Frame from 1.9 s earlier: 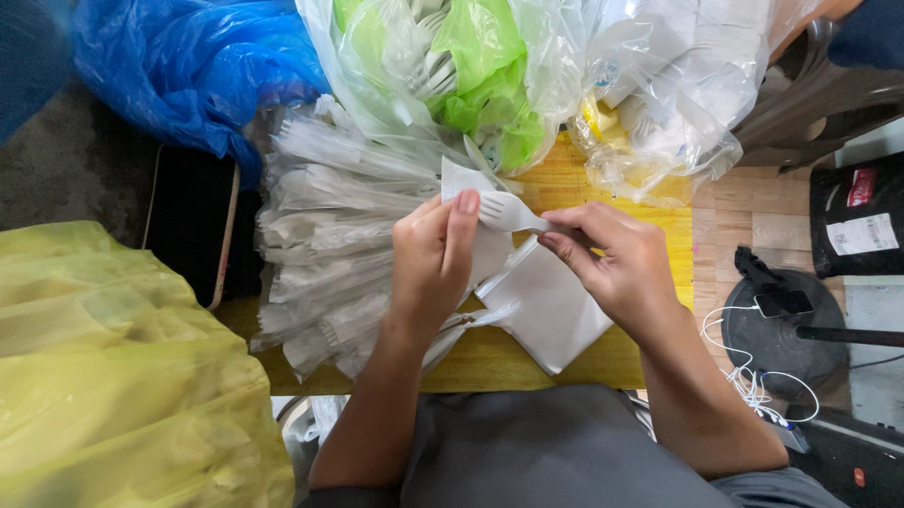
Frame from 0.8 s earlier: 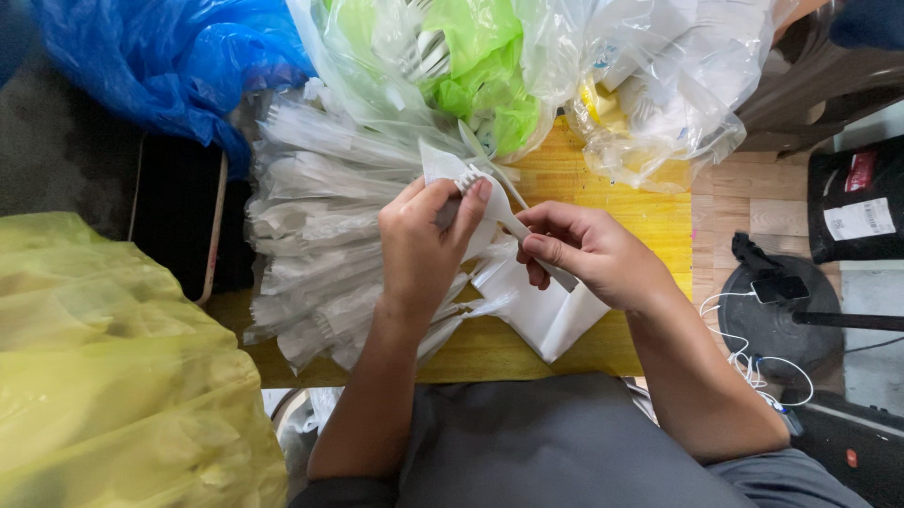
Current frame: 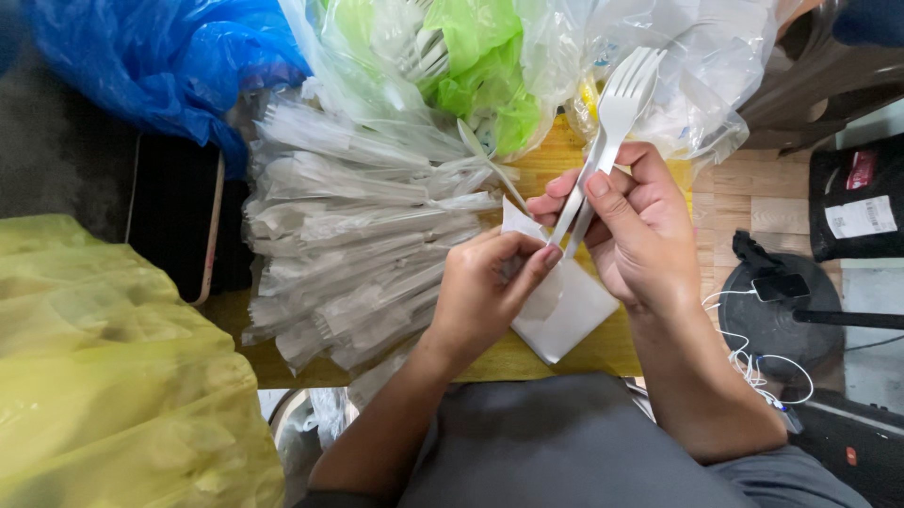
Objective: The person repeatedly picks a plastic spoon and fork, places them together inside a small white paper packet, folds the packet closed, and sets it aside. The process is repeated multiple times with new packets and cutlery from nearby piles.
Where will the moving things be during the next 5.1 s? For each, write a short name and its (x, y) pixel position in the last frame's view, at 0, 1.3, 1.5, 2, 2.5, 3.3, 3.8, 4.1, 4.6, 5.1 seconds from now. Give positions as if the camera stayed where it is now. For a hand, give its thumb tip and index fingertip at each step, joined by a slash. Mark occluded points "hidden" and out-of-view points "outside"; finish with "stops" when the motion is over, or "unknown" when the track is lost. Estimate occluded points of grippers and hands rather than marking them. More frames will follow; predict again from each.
white plastic fork and spoon pair: (603, 152) (558, 242) (547, 232) (539, 228) (532, 240) (536, 234) (548, 241) (575, 274) (546, 241) (534, 236)
white paper napkin: (525, 240) (511, 210) (500, 202) (498, 196) (496, 217) (496, 207) (498, 212) (510, 240) (502, 222) (495, 224)
left hand: (555, 256)/(545, 253) (530, 260)/(533, 205) (515, 240)/(515, 179) (501, 232)/(445, 143) (496, 228)/(452, 158) (491, 222)/(430, 166) (483, 240)/(500, 215) (519, 309)/(521, 268) (517, 263)/(523, 245) (492, 246)/(505, 231)
right hand: (599, 180)/(597, 161) (581, 255)/(578, 234) (563, 251)/(564, 210) (538, 241)/(552, 223) (533, 291)/(531, 238) (537, 249)/(543, 230) (569, 270)/(558, 255) (578, 293)/(578, 282) (534, 255)/(563, 244) (550, 257)/(532, 243)

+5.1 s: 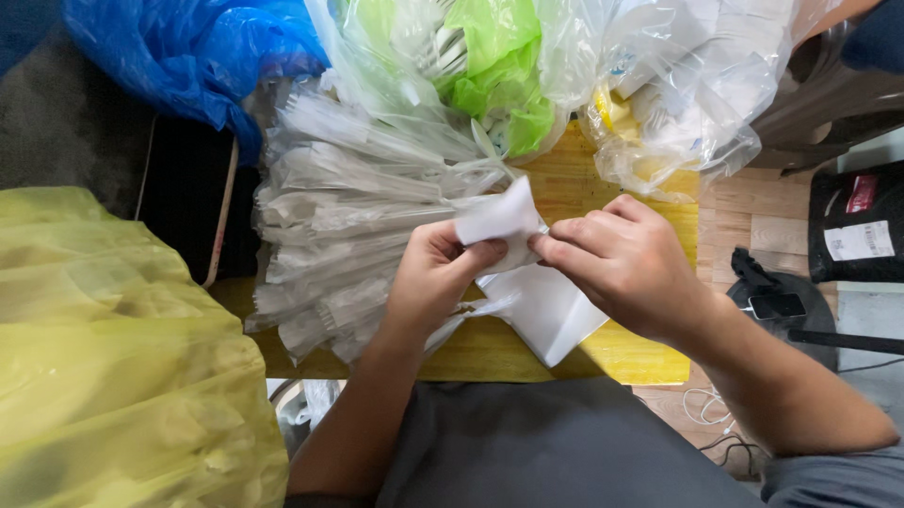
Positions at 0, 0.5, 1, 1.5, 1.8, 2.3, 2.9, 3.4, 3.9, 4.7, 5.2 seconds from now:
white plastic fork and spoon pair: (540, 240) (538, 243) (560, 262) (567, 268) (658, 247) (555, 307) (548, 301) (552, 298) (640, 232) (574, 233) (580, 234)
white paper napkin: (501, 226) (515, 240) (546, 259) (545, 251) (636, 216) (529, 282) (515, 299) (520, 294) (596, 210) (545, 228) (525, 191)
small clear plastic bag: hidden hidden hidden (555, 308) (544, 287) (498, 219) (468, 220) (481, 207) (418, 182) (398, 166) (418, 169)
left hand: (497, 248)/(510, 234) (523, 259)/(524, 237) (538, 297)/(559, 262) (550, 262)/(540, 225) (556, 329)/(549, 303) (452, 194)/(463, 180) (459, 202)/(484, 185) (490, 219)/(492, 208) (505, 250)/(501, 209) (524, 243)/(539, 200) (571, 252)/(581, 219)
right hand: (555, 261)/(538, 246) (550, 268)/(546, 249) (568, 269)/(538, 227) (579, 279)/(567, 253) (662, 254)/(653, 238) (568, 299)/(548, 294) (541, 308)/(536, 284) (557, 307)/(543, 286) (656, 251)/(655, 210) (563, 245)/(566, 202) (558, 255)/(549, 185)

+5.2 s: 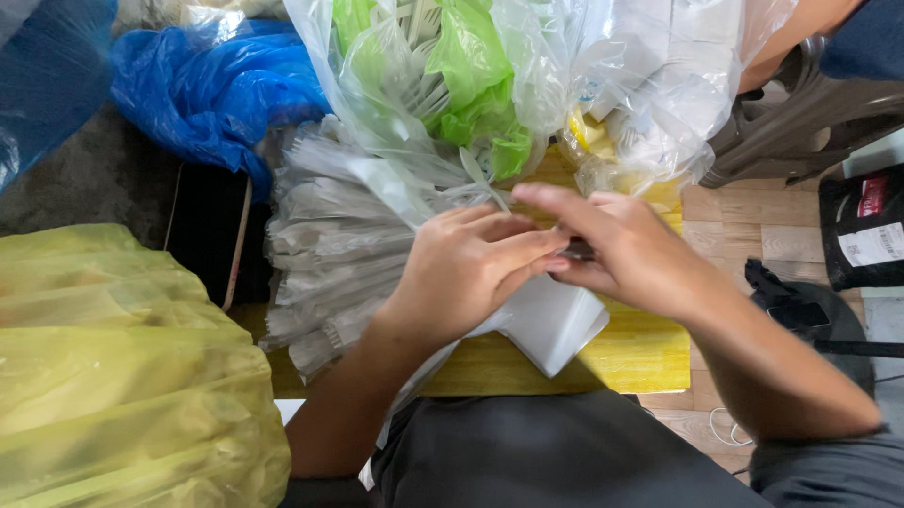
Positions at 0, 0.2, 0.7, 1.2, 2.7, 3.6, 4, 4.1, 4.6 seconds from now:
white plastic fork and spoon pair: (568, 247) (544, 222) (530, 243) (531, 243) (517, 253) (470, 266) (516, 219) (466, 215) (625, 265)
white paper napkin: (514, 210) (508, 200) (496, 225) (509, 221) (503, 209) (438, 248) (461, 188) (428, 205) hidden
small clear plastic bag: (410, 195) (444, 189) (426, 190) (457, 168) (514, 253) (480, 271) (516, 219) (459, 212) (608, 270)
left hand: (554, 262)/(561, 230) (546, 253)/(523, 232) (516, 233)/(516, 221) (498, 229)/(500, 199) (519, 234)/(516, 213) (365, 162)/(394, 224) (508, 210)/(483, 174) (584, 259)/(567, 213) (572, 274)/(573, 292)
right hand: (550, 268)/(534, 203) (553, 219)/(546, 210) (544, 256)/(543, 230) (546, 255)/(544, 238) (514, 281)/(504, 295) (524, 298)/(531, 322) (587, 263)/(585, 287) (577, 271)/(574, 280) (651, 264)/(642, 255)

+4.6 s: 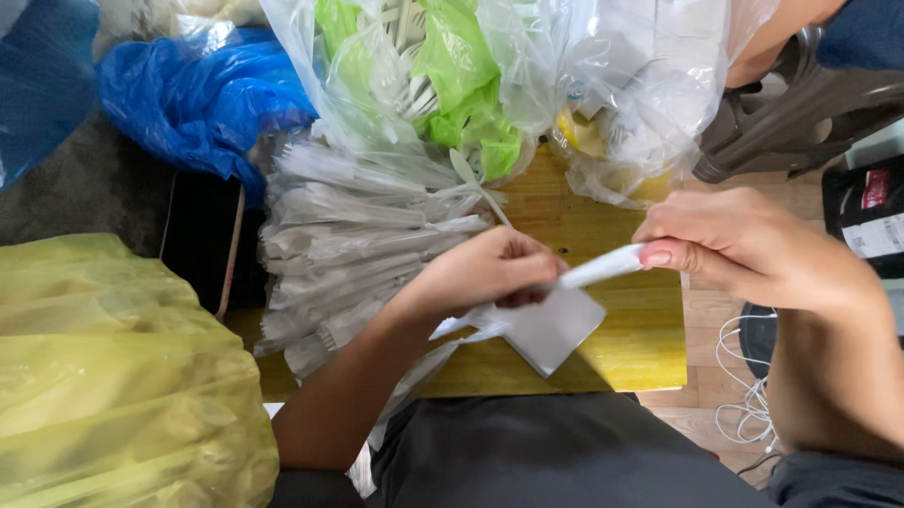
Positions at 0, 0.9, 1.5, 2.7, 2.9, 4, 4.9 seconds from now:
white plastic fork and spoon pair: (619, 262) (572, 207) hidden (553, 302) (547, 313) (400, 269) (413, 383)
white paper napkin: hidden hidden hidden (563, 333) (549, 341) (361, 260) hidden
small clear plastic bag: (600, 268) (568, 237) (580, 198) (551, 295) (546, 306) (408, 270) (433, 366)
left hand: (566, 272)/(568, 291) (552, 252)/(546, 243) (541, 222)/(549, 236) (529, 245)/(523, 236) (531, 259)/(519, 253) (503, 276)/(492, 263) (417, 386)/(413, 365)
right hand: (643, 260)/(635, 251) (589, 201)/(598, 227) (556, 253)/(560, 253) (562, 272)/(574, 252) (556, 272)/(549, 247) (588, 280)/(583, 260) (598, 278)/(597, 267)

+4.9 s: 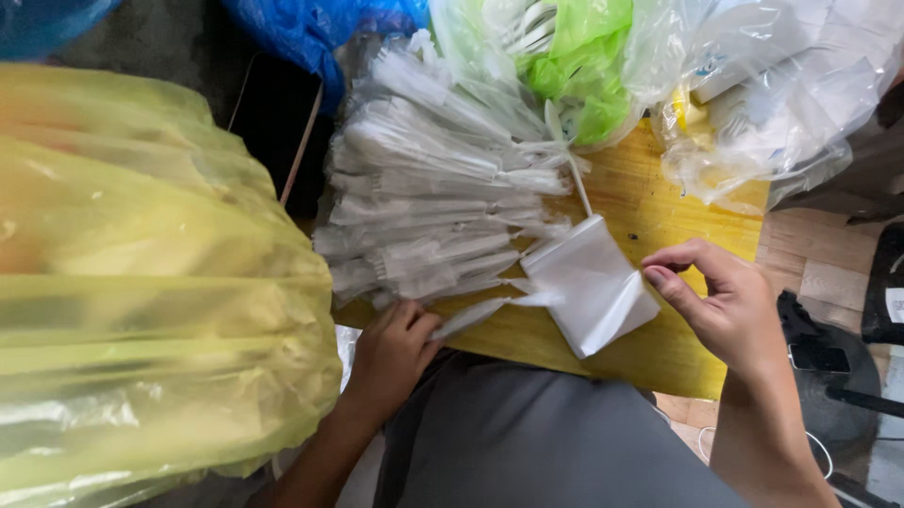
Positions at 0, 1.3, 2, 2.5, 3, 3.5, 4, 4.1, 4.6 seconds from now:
white plastic spoon: (569, 155) (569, 155) (570, 158) (687, 183) (716, 189) (717, 201) (685, 207) (675, 201) (612, 185)
small crumpled white tissue: hidden hidden hidden hidden hidden hidden (553, 100) (546, 111) (587, 193)
left hand: (434, 338)/(435, 316) (477, 290)/(473, 281) (531, 193)/(531, 175) (536, 48)/(541, 36) (567, 124)/(561, 129) (544, 127)/(546, 91) (546, 116)/(531, 113) (541, 128)/(531, 125) (574, 201)/(563, 183)
right hand: (652, 274)/(653, 263) (696, 128)/(722, 86) (568, 205)/(583, 199) (648, 245)/(659, 226) (666, 249)/(676, 232) (666, 257)/(673, 240) (643, 260)/(650, 244) (634, 258)/(641, 242) (586, 261)/(585, 236)

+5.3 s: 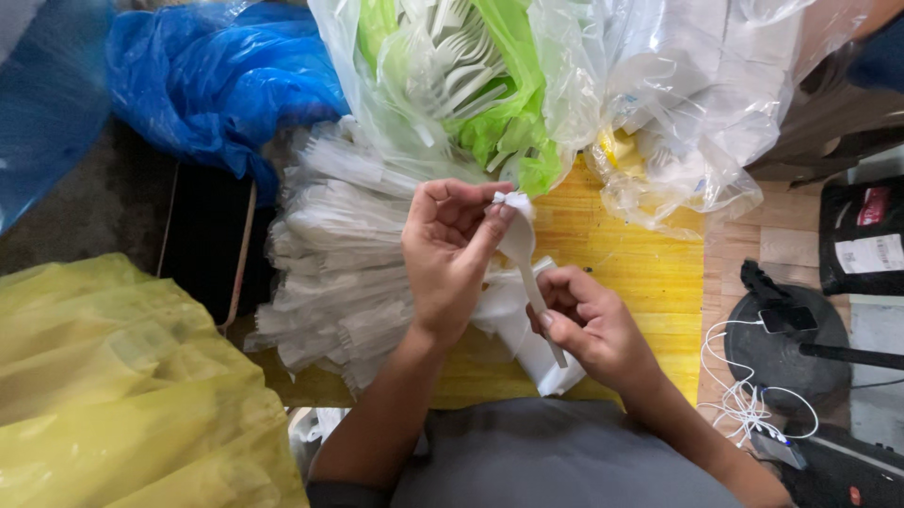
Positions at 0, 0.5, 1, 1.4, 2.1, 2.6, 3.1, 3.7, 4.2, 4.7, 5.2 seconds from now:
white plastic spoon: (530, 279) (538, 271) (544, 265) (499, 285) (585, 225) (706, 183) (678, 227) (609, 249) (604, 252) (578, 269) (587, 278)
small crumpled white tissue: (511, 203) (539, 229) (543, 250) (469, 289) (556, 272) (529, 243) hidden hidden (521, 197) (542, 210) (525, 211)
white plastic fork: hidden hidden hidden hidden hidden hidden hidden (550, 202) (566, 216) (547, 228) (540, 250)
left hand: (503, 211)/(475, 193) (524, 235)/(500, 207) (529, 255)/(520, 224) (474, 304)/(503, 248) (545, 278)/(526, 247) (514, 245)/(521, 220) (452, 56)/(441, 44) (527, 156)/(522, 155) (505, 217)/(507, 173) (541, 234)/(530, 218) (530, 226)/(527, 214)
right hand: (546, 318)/(535, 296) (551, 314)/(544, 292) (546, 301)/(552, 278) (579, 305)/(578, 283) (600, 215)/(578, 214) (725, 181)/(682, 184) (689, 224)/(652, 223) (590, 248)/(553, 239) (576, 245)/(552, 250) (551, 261)/(539, 259) (559, 279)/(547, 286)

